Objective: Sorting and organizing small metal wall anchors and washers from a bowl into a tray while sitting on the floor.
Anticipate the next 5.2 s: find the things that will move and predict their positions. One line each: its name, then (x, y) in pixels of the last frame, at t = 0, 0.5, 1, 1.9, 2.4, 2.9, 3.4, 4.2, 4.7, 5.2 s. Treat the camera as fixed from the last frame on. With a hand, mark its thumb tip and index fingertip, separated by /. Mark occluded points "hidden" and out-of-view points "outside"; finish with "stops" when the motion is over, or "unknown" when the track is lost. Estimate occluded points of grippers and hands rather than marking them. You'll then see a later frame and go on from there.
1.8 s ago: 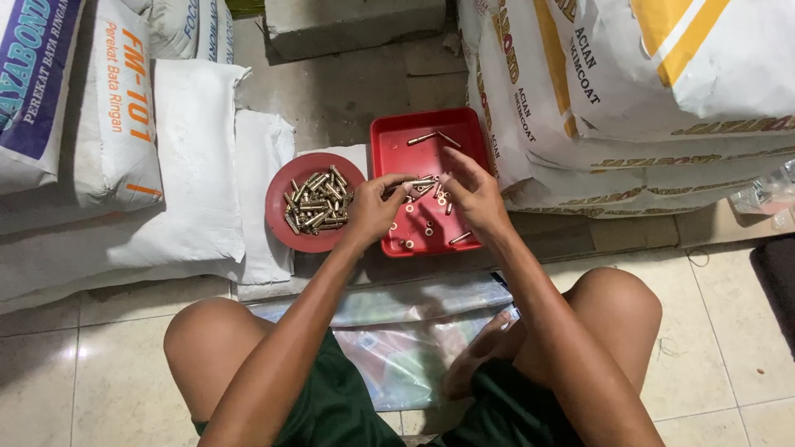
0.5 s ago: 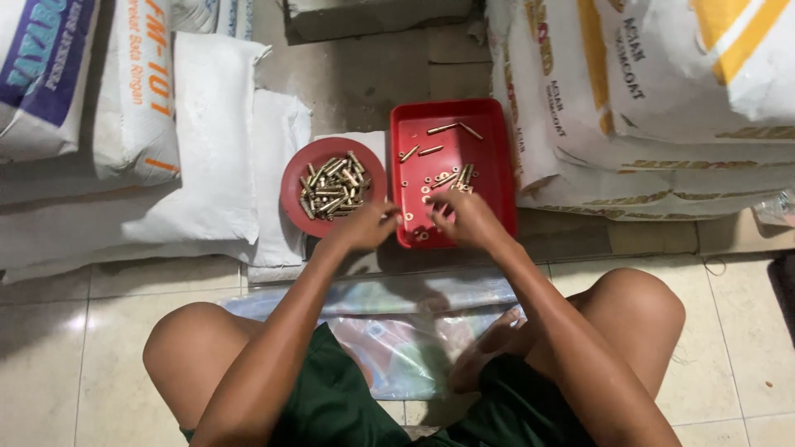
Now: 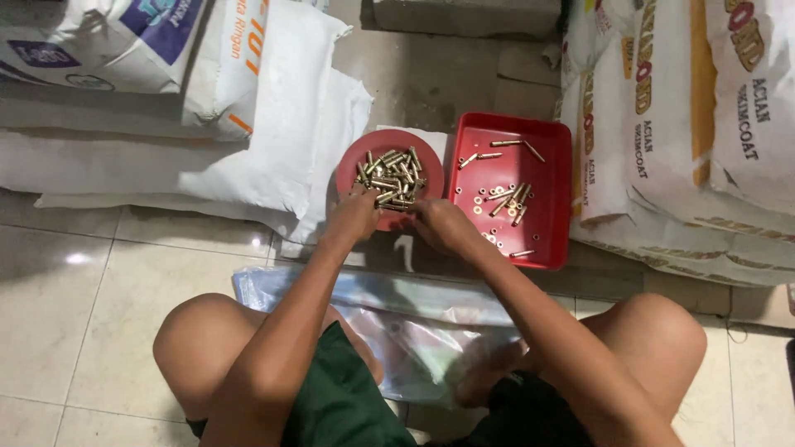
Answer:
brass sleeve anchor: hidden hidden hidden (492, 170) (507, 192) (511, 190) (506, 189) (498, 176) stops
left hand: (378, 212)/(377, 196) (368, 215)/(371, 205) (369, 214)/(370, 220) (494, 189)/(501, 169) (527, 197)/(526, 195) (526, 190)/(514, 214) (516, 187)/(503, 206) (499, 183)/(512, 170) stops
right hand: (416, 226)/(411, 216) (394, 209)/(386, 199) (389, 215)/(385, 211) (525, 174)/(520, 170) (547, 188)/(543, 210) (550, 178)/(544, 206) (543, 179)/(529, 198) (540, 177)/(531, 188) (534, 184)/(531, 168) (534, 182)/(526, 188)

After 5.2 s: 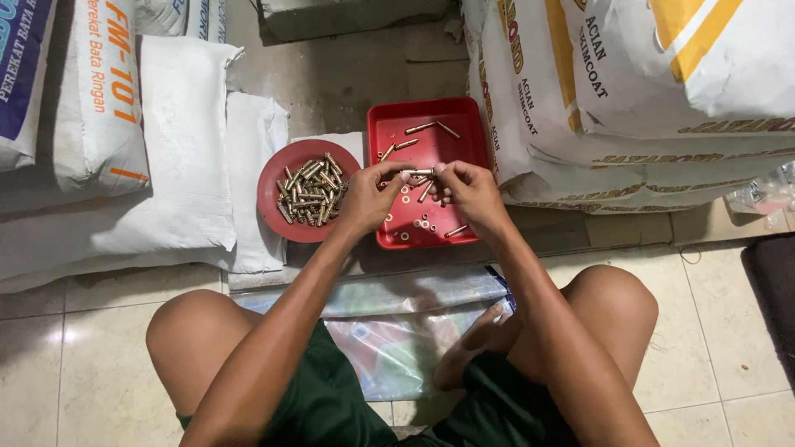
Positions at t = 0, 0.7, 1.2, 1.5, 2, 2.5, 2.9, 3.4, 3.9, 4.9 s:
brass sleeve anchor: (420, 173) (420, 174) (422, 172) (422, 172) (419, 186) (408, 155) stops
left hand: (404, 177)/(412, 164) (401, 171)/(410, 184) (406, 181)/(413, 170) (405, 180)/(412, 169) (409, 189)/(417, 178) (393, 209)/(395, 194) (344, 231)/(343, 220) (309, 226)/(309, 206) (306, 227)/(309, 215) (409, 182)/(409, 171)
right hand: (439, 168)/(434, 176) (440, 165)/(431, 178) (438, 173)/(435, 162) (435, 178)/(436, 160) (432, 193)/(429, 183) (421, 196)/(413, 179) (371, 263)/(367, 253) (329, 215)/(320, 198) (329, 218)/(321, 206) (413, 193)/(411, 187)

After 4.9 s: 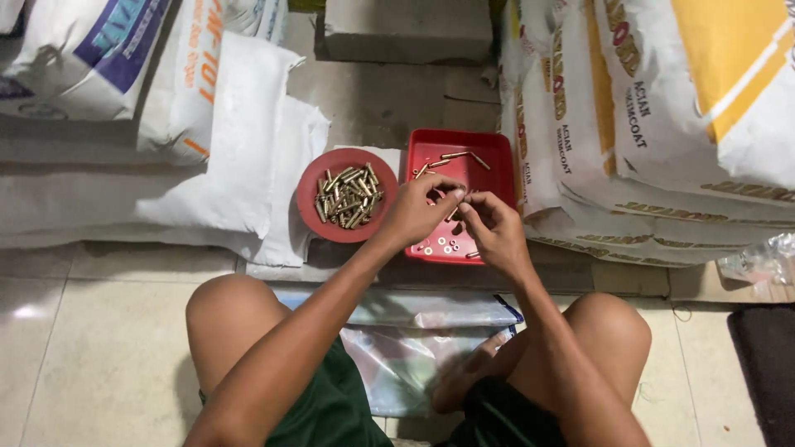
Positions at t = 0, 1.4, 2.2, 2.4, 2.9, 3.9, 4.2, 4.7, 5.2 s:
left hand: (459, 196)/(458, 187) (471, 199)/(475, 190) (467, 191)/(471, 191) (463, 197)/(467, 190) (460, 197)/(464, 190) (456, 199)/(457, 195) (455, 192)/(453, 203) (456, 200)/(452, 215) (454, 203)/(453, 215)
right hand: (460, 208)/(457, 202) (488, 201)/(489, 188) (497, 190)/(489, 185) (486, 198)/(486, 182) (487, 195)/(480, 199) (492, 189)/(490, 176) (486, 197)/(486, 180) (481, 195)/(474, 205) (483, 191)/(481, 180)

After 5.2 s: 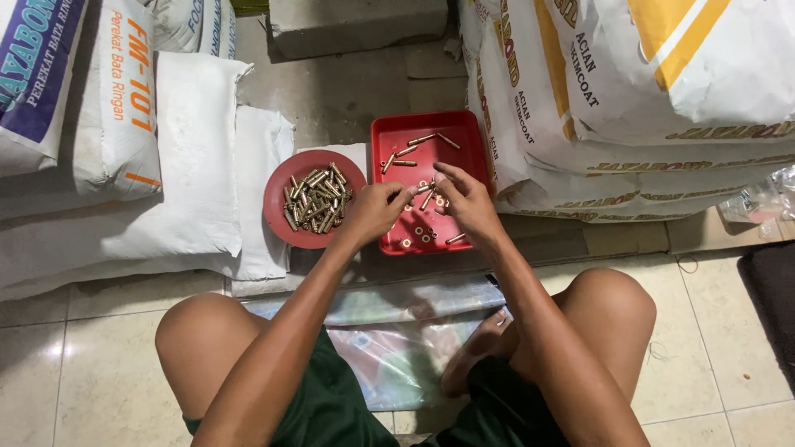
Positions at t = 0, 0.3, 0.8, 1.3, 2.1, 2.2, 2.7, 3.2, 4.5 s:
brass sleeve anchor: (424, 187) (423, 191) (417, 208) (391, 145) stops
brass sleeve anchor: hidden hidden hidden hidden hidden hidden hidden (362, 186) (432, 187)
left hand: (408, 194)/(411, 207) (411, 196)/(411, 210) (411, 211)/(415, 208) (381, 202)/(377, 178) (318, 243)/(312, 234) (315, 241)/(310, 232) (313, 232)/(311, 229) (350, 191)/(357, 187) (425, 196)/(431, 181)
right hand: (436, 177)/(435, 165) (433, 191)/(430, 178) (432, 216)/(427, 206) (438, 192)/(440, 171) (345, 233)/(335, 222) (339, 230)/(330, 221) (335, 232)/(332, 227) (373, 179)/(373, 175) (451, 181)/(450, 181)

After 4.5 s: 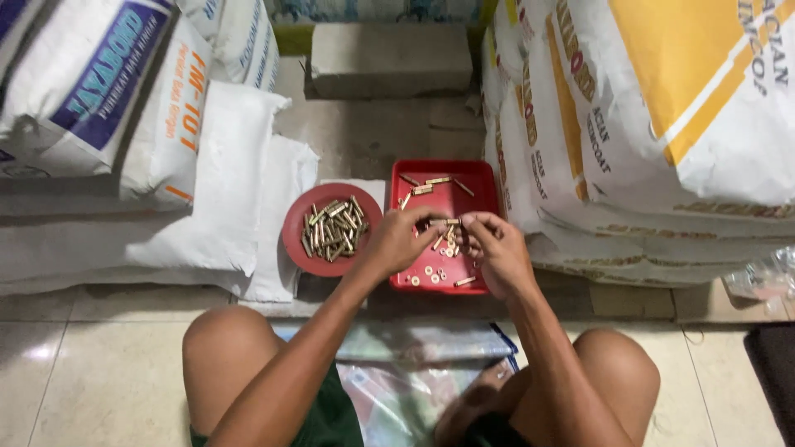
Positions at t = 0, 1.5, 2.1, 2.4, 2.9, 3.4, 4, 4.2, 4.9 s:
brass sleeve anchor: (446, 222) (439, 215) stops
left hand: (439, 230)/(445, 217) (428, 224)/(437, 209) (426, 217)/(432, 212) (424, 221)/(429, 211) (420, 222)/(425, 211) (420, 219)/(425, 214) (421, 212)/(422, 231) stops
right hand: (464, 219)/(463, 219) (451, 219)/(455, 206) (457, 212)/(448, 214) (451, 213)/(452, 199) (448, 218)/(443, 222) (448, 216)/(443, 228) (453, 211)/(449, 216) (442, 221)/(442, 211) (451, 218)/(449, 204)

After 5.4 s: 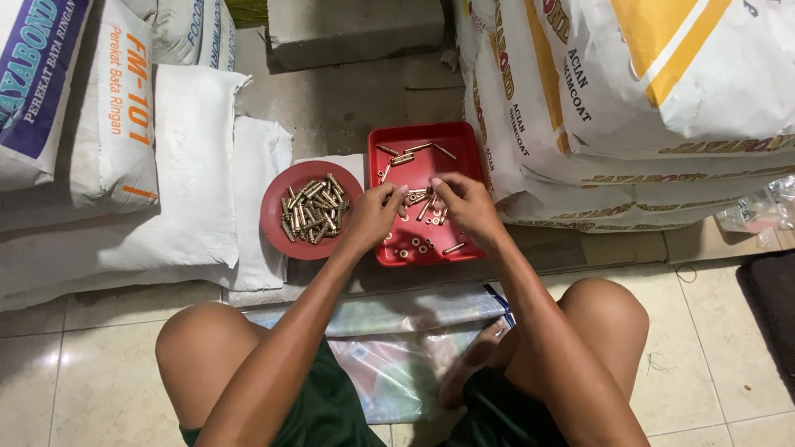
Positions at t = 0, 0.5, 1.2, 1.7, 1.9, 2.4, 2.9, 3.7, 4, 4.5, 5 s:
brass sleeve anchor: (417, 191) (415, 193) (417, 188) (407, 191) (403, 192) (394, 194) (394, 194) hidden hidden hidden hidden
brass sleeve anchor: hidden hidden hidden hidden hidden hidden hidden (371, 207) (404, 197) (432, 192) (427, 192)
left hand: (403, 191)/(406, 206) (400, 191)/(402, 210) (402, 196)/(405, 198) (393, 192)/(388, 153) (380, 204)/(372, 176) (308, 230)/(302, 217) (303, 249)/(308, 239) (364, 215)/(369, 203) (394, 214)/(397, 206) (423, 196)/(425, 200) (409, 189)/(413, 218)
right hand: (432, 185)/(428, 181) (427, 191)/(426, 187) (431, 185)/(431, 174) (445, 174)/(452, 147) (436, 183)/(438, 163) (365, 251)/(361, 244) (329, 250)/(314, 229) (379, 215)/(378, 198) (422, 193)/(428, 177) (448, 184)/(444, 201) (441, 193)/(439, 177)

